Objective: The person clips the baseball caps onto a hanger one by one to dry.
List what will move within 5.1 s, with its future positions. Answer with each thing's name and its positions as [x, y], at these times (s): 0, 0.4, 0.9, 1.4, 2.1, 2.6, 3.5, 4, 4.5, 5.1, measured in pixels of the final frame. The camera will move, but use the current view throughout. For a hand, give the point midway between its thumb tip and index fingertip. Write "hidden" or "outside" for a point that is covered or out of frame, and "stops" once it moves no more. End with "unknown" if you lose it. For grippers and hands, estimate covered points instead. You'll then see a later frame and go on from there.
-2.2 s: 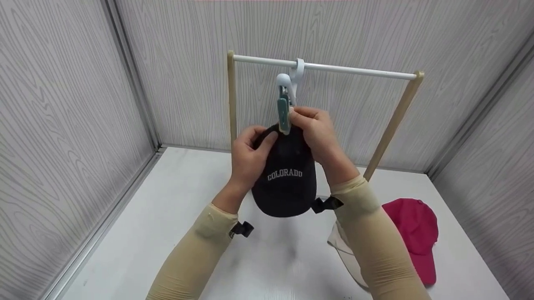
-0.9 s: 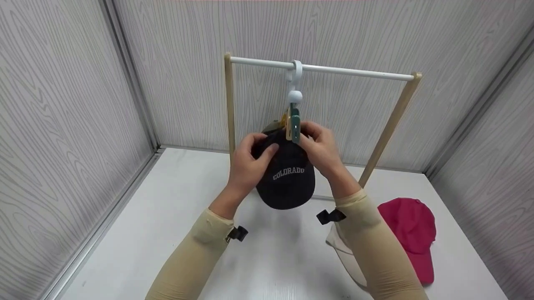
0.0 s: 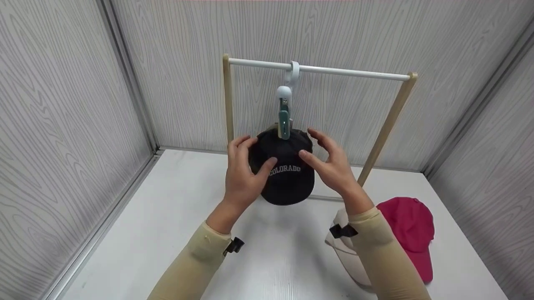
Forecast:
left hand: [263, 145] [268, 160] [282, 177] [300, 194] [322, 213] [339, 219] [364, 223] [371, 219] [374, 218] [376, 219]
right hand: [302, 138] [310, 153] [325, 167] [340, 178] [361, 190] [384, 189] [406, 194] [412, 198] [414, 203] [414, 211]

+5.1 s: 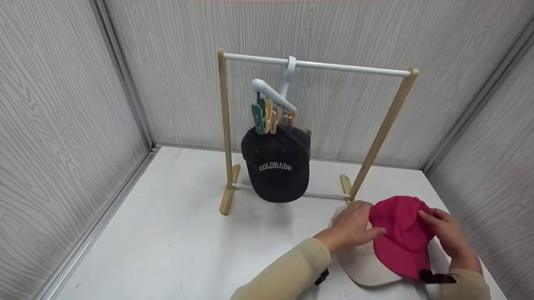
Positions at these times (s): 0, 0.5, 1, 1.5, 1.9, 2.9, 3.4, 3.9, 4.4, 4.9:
crimson baseball cap: [401, 235] [397, 233] [395, 234] [382, 234] [371, 232] [349, 232] [341, 233] [337, 235] [324, 229] [312, 221]
left hand: [374, 217] [377, 214] [377, 206] [367, 201] [355, 197] [335, 198] [324, 199] [316, 198] [302, 191] [290, 183]
right hand: [412, 209] [419, 205] [415, 199] [404, 197] [395, 196] [376, 197] [365, 199] [357, 199] [345, 191] [334, 185]

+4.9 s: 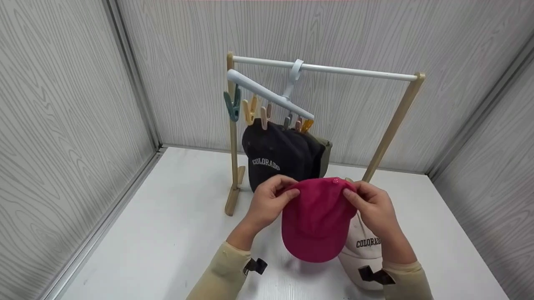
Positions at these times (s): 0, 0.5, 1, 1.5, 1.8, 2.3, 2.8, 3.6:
crimson baseball cap: [317, 219] [304, 213] [296, 210] [294, 210] [289, 211] [284, 214] [281, 214] [279, 214]
left hand: [295, 185] [281, 179] [273, 176] stops
right hand: [339, 188] [326, 184] [318, 181] [311, 178] [305, 178] [295, 180] stops

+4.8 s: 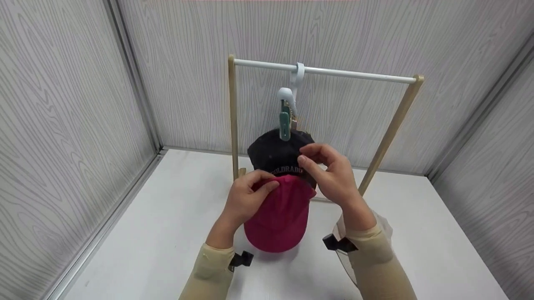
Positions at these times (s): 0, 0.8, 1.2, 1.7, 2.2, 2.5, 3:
crimson baseball cap: [279, 215] [278, 216] [277, 217] [278, 213] [279, 201] [283, 193] [287, 187]
left hand: [274, 179] [273, 180] [273, 180] [273, 177] [274, 162] [277, 151] [278, 144]
right hand: [297, 152] [286, 118] [285, 117] [287, 114] [289, 116] [290, 115] [294, 113]

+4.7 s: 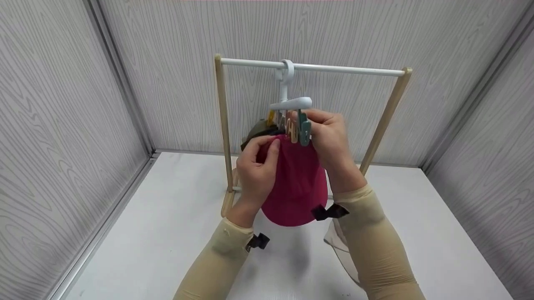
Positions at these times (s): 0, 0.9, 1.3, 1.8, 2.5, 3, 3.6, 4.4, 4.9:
crimson baseball cap: [295, 182] [295, 182] [293, 182] [291, 178] [291, 181] [290, 181] [282, 176] stops
left hand: [275, 137] [274, 136] [273, 139] [272, 143] [263, 154] [260, 158] [256, 161] [294, 199] [321, 216]
right hand: [287, 112] [288, 115] [286, 120] [288, 127] [300, 146] [313, 152] [323, 164] [348, 181] [362, 189]

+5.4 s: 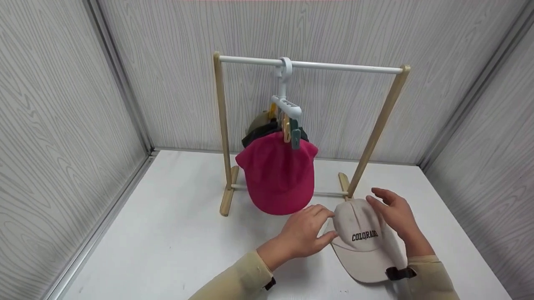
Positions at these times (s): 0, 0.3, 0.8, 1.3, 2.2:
right hand: [366, 189] [366, 191] [362, 199] stops

